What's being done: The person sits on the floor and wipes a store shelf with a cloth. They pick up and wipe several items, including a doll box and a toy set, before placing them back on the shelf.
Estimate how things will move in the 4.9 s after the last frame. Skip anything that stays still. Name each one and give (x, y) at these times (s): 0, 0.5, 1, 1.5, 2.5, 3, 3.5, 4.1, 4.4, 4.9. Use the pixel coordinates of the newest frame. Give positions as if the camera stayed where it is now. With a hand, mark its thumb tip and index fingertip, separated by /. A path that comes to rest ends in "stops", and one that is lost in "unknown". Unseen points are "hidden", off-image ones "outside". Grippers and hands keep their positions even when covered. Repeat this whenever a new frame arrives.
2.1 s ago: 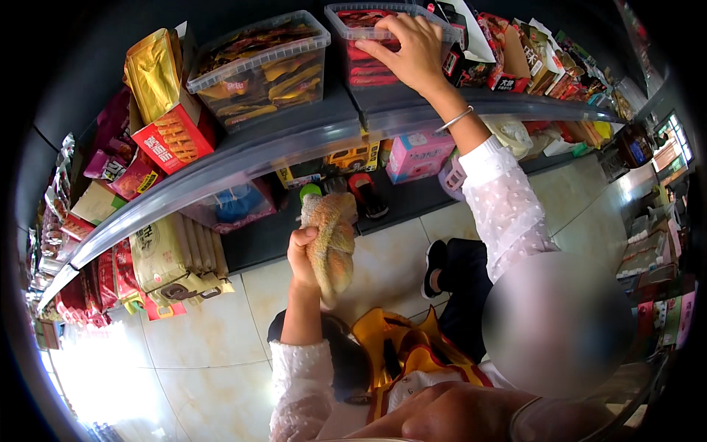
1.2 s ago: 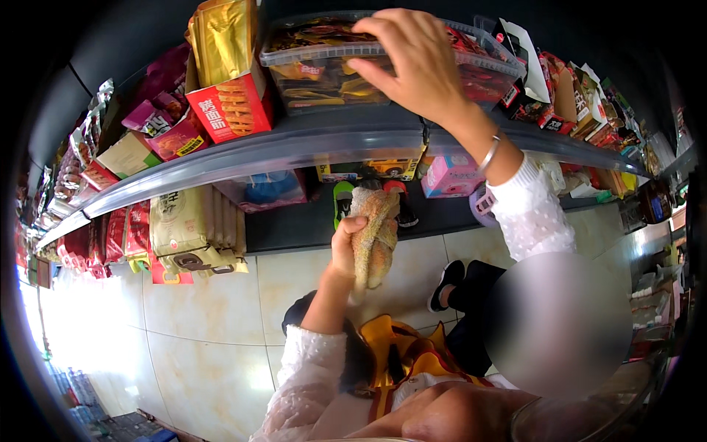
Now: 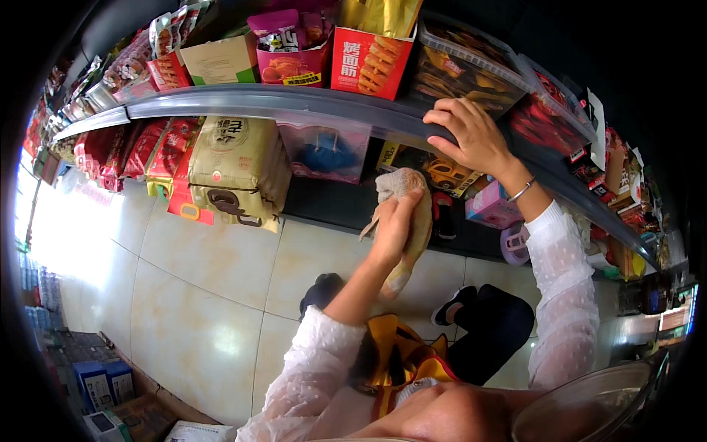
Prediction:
beige and orange cleaning cloth: (409, 221) (356, 134) (248, 106) (278, 130) (161, 111) (287, 118) (408, 222) (373, 207) (382, 206) (360, 219)
left hand: (416, 192)/(422, 206) (404, 160)/(381, 143) (290, 99)/(258, 97) (252, 89)/(224, 89) (168, 107)/(155, 106) (307, 128)/(309, 107) (392, 179)/(402, 167) (353, 174)/(374, 170) (357, 173)/(372, 173) (336, 175)/(352, 168)
right hand: (432, 138)/(430, 117) (424, 132)/(425, 109) (424, 131)/(425, 107) (434, 132)/(430, 105) (429, 139)/(426, 111) (422, 135)/(423, 109) (421, 132)/(424, 107) (367, 118)/(362, 101) (292, 68)/(296, 51) (279, 65)/(280, 58)

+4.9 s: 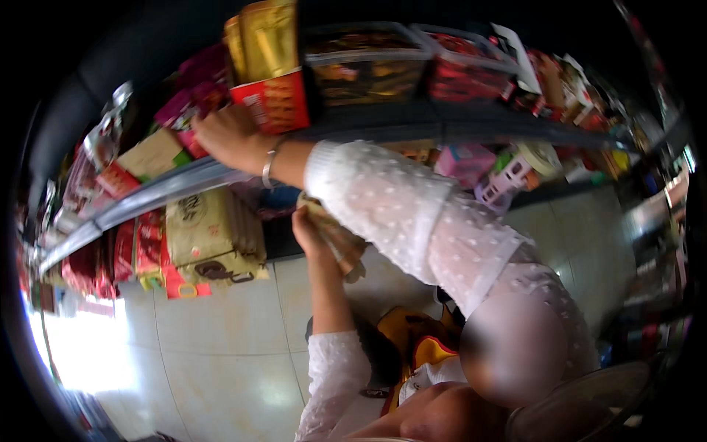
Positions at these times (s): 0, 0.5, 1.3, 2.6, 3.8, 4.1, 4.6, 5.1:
beige and orange cleaning cloth: (337, 238) (347, 234) (353, 223) (279, 340) (194, 343) (161, 341) (180, 318) (154, 300)
left hand: (300, 208)/(313, 195) (310, 210)/(321, 200) (322, 200)/(335, 190) (239, 325)/(250, 313) (168, 337)/(177, 325) (137, 340)/(142, 326) (148, 312)/(158, 299) (140, 297)/(149, 285)
right hand: (211, 133)/(209, 125) (223, 130)/(223, 126) (225, 129)/(223, 113) (376, 337)/(377, 331) (316, 350)/(319, 343) (252, 330)/(252, 320) (268, 335)/(274, 331) (290, 361)/(297, 362)

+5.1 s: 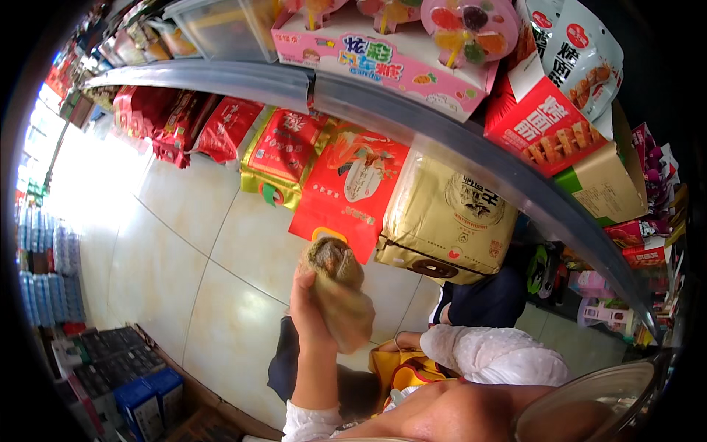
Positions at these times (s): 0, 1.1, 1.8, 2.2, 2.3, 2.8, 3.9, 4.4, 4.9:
beige and orange cleaning cloth: (338, 287) (434, 165) (503, 214) (352, 159) (326, 124) (358, 211) (356, 201) (387, 214) (364, 214)
left hand: (310, 273)/(324, 251) (448, 186)/(432, 148) (495, 235)/(513, 221) (359, 143)/(348, 122) (343, 128)/(327, 109) (339, 171)/(349, 159) (336, 163)/(344, 145) (353, 168)/(388, 151) (336, 167)/(364, 153)
right hand: (374, 351)/(375, 351) (369, 281)/(371, 268) (375, 295)/(371, 284) (381, 293)/(385, 288) (381, 296)/(385, 290) (526, 189)/(537, 194) (590, 138)/(613, 133) (487, 222)/(506, 182) (488, 55)/outside

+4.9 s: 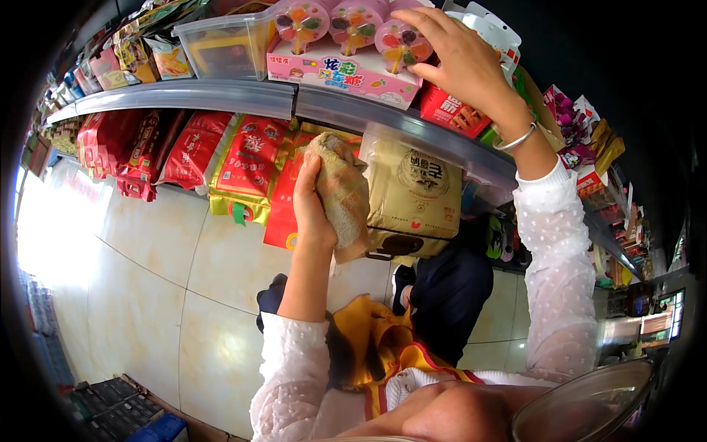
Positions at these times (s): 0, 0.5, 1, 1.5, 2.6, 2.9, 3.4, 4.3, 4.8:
beige and orange cleaning cloth: (340, 193) (336, 194) (337, 193) (332, 197) (313, 186) (292, 202) (315, 225) (427, 329) (397, 324)
pink display box of pinwheel candies: (349, 46) (349, 46) (347, 49) (344, 48) (345, 46) (328, 85) (367, 263) (392, 339) (407, 345)
left hand: (314, 159)/(333, 147) (310, 159)/(330, 148) (312, 158)/(330, 147) (301, 157)/(325, 147) (257, 146)/(283, 133) (237, 150)/(260, 133) (244, 191)/(257, 171) (434, 332)/(420, 316) (405, 358)/(407, 335)
right hand: (417, 62)/(402, 13) (423, 75)/(431, 34) (397, 94)/(402, 78) (406, 89)/(416, 75) (389, 89)/(371, 88) (386, 171)/(396, 141) (451, 309)/(434, 269) (435, 349)/(433, 317) (421, 367)/(421, 326)

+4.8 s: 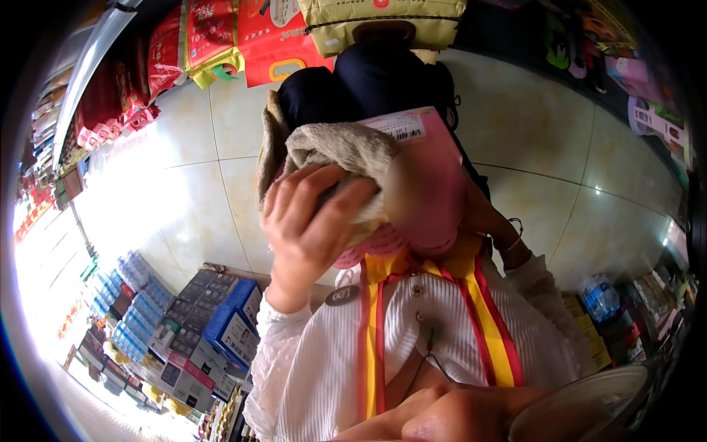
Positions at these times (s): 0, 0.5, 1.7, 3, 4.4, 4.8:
beige and orange cleaning cloth: (337, 160) (190, 244) (224, 228) (266, 198) (272, 202) (279, 202)
pink display box of pinwheel candies: (411, 177) (371, 204) (369, 178) (368, 196) stops
left hand: (359, 212)/(349, 178) (179, 265)/(174, 238) (194, 245)/(193, 213) (247, 228)/(239, 199) (268, 236)/(254, 206) (270, 233)/(250, 206)
right hand: (432, 210)/(437, 149) (438, 219)/(435, 149) (458, 190)/(446, 135) (427, 191)/(421, 128) (394, 263)/(405, 208) (414, 254)/(427, 228)

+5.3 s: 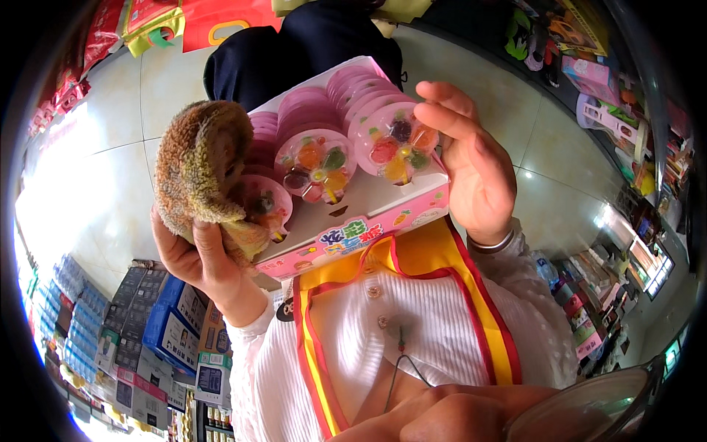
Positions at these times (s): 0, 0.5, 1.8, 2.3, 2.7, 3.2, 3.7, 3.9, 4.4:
beige and orange cleaning cloth: (208, 171) (218, 175) (261, 342) (263, 265) (248, 240) (238, 218) hidden hidden hidden
pink display box of pinwheel candies: (337, 166) (331, 170) (324, 177) (322, 170) (321, 167) (353, 128) (377, 67) (367, 90) (374, 64)
left hand: (198, 216)/(175, 183) (205, 208)/(182, 182) (274, 371)/(243, 342) (274, 296)/(256, 262) (238, 209)/(243, 200) (210, 211)/(214, 172) unknown
right hand: (481, 143)/(416, 110) (437, 171)/(441, 157) (404, 174)/(397, 143) (403, 167)/(403, 127) (416, 177)/(404, 122) (467, 181)/(443, 137) (490, 124)/(466, 86) (487, 113)/(461, 79) (481, 99)/(455, 69)

